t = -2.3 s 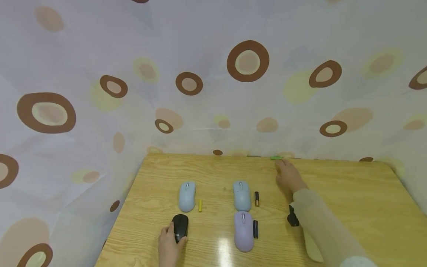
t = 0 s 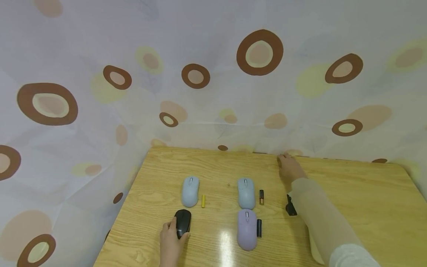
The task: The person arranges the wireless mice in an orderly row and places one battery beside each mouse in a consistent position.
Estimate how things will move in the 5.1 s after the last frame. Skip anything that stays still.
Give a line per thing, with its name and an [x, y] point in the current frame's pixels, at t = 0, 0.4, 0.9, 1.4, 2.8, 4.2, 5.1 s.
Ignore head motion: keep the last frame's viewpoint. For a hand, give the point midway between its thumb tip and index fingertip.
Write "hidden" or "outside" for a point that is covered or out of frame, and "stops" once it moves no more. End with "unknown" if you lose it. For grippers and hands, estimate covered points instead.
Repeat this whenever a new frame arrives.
light green battery: hidden [277, 167] [280, 169] [275, 164] [210, 216] [195, 232] hidden
right hand: [281, 162] [279, 167] [282, 167] [276, 165] [215, 209] [202, 225] unknown

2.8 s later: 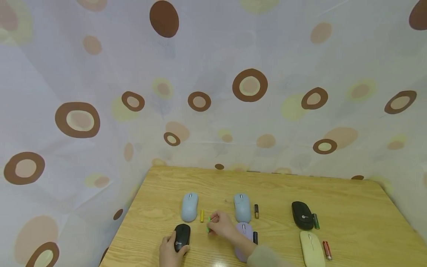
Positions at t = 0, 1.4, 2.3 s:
light green battery: [209, 225] [194, 243] hidden
right hand: [213, 219] [201, 236] unknown

